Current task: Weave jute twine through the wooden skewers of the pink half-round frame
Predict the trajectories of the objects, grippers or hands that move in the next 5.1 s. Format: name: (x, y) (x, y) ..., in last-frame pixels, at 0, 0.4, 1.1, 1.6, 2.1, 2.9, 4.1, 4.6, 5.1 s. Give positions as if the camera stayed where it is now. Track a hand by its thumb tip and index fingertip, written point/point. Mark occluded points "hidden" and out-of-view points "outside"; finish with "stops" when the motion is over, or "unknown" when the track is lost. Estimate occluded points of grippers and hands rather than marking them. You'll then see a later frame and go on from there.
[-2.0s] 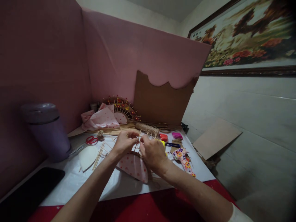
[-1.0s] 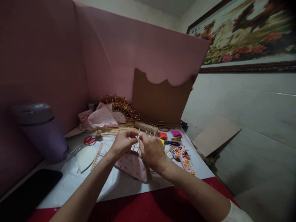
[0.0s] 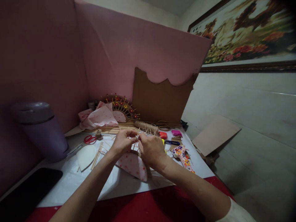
right hand: (141, 140)/(140, 138) (141, 139)/(142, 138) (143, 138)/(143, 137) (144, 140)/(143, 137) (143, 139)/(143, 138) (143, 138)/(143, 137) (142, 134)/(142, 136) (139, 137)/(141, 139) (140, 137)/(143, 138)

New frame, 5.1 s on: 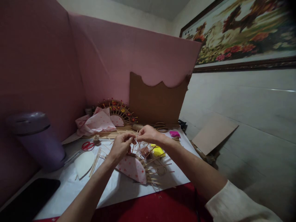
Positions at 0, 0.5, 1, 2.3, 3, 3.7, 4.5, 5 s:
jute twine strand: (137, 142) (136, 140) (132, 132) (140, 142) (140, 142) (140, 141) (140, 141) (144, 137)
left hand: (136, 138)/(137, 139) (134, 138)/(134, 132) (123, 132)/(124, 133) (139, 145)/(142, 146) (140, 140)/(141, 147) stops
right hand: (137, 140)/(140, 142) (138, 141)/(140, 143) (140, 140)/(141, 143) (144, 141)/(144, 143) (143, 141)/(144, 144) unknown

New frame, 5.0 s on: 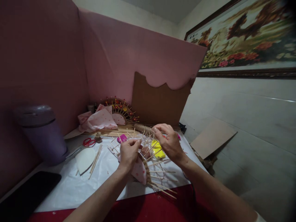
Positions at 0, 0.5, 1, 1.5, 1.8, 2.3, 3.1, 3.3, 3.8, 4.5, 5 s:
pink half-round frame with wooden skewers: (138, 168) (140, 168) (140, 167) (140, 168) (140, 168) (140, 168) (140, 167) (140, 168) (140, 168) (140, 167) (136, 160)
jute twine strand: (147, 137) (147, 142) (146, 144) (146, 144) (150, 146) (156, 152) (152, 157) (153, 158) (152, 160) (154, 163) (154, 167)
left hand: (142, 139)/(142, 146) (144, 140)/(142, 141) (144, 138)/(143, 144) (143, 138)/(143, 145) (144, 138)/(144, 146) (146, 139)/(144, 144) (144, 136)/(143, 146) (143, 138)/(144, 146) (145, 142)/(143, 142) (145, 143)/(143, 141) (137, 137)/(136, 136)
right hand: (154, 129)/(152, 132) (157, 125)/(146, 141) (155, 126)/(146, 144) (160, 127)/(150, 143) (164, 135)/(158, 145) (183, 134)/(178, 139) (156, 159)/(151, 162) (157, 163)/(157, 166) (155, 164)/(156, 168) (162, 171)/(160, 173) (162, 180)/(155, 172)

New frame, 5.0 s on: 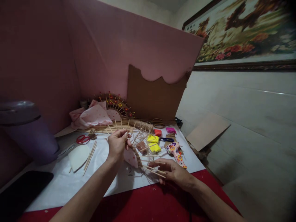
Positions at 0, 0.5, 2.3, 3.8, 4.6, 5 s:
jute twine strand: (148, 162) (150, 164) (153, 166) (144, 168) stops
floral-patterned hot glue gun: (176, 152) (176, 152) (190, 137) (124, 138) stops
left hand: (131, 132)/(130, 132) (130, 131)/(128, 133) (131, 132)/(130, 132) (131, 134)/(135, 137) stops
right hand: (156, 174)/(150, 166) (158, 169)/(160, 172) (184, 144)/(184, 140) (139, 140)/(145, 149) stops

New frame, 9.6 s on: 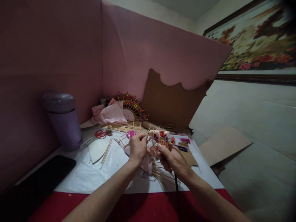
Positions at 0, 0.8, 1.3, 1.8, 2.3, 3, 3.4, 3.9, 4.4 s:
jute twine strand: (160, 173) (160, 173) (160, 173) (159, 173) (160, 173) (170, 173) (170, 173) (150, 138) (150, 137)
floral-patterned hot glue gun: (162, 138) (163, 138) (162, 138) (162, 138) (165, 136) (196, 153) (189, 158) (191, 159) (191, 159)
right hand: (158, 144)/(161, 155) (159, 143)/(161, 154) (158, 144)/(160, 155) (158, 143)/(161, 154) (161, 141)/(161, 154) (193, 154)/(193, 156) (191, 163)/(193, 161) (154, 140)/(153, 138) (152, 137)/(152, 136)

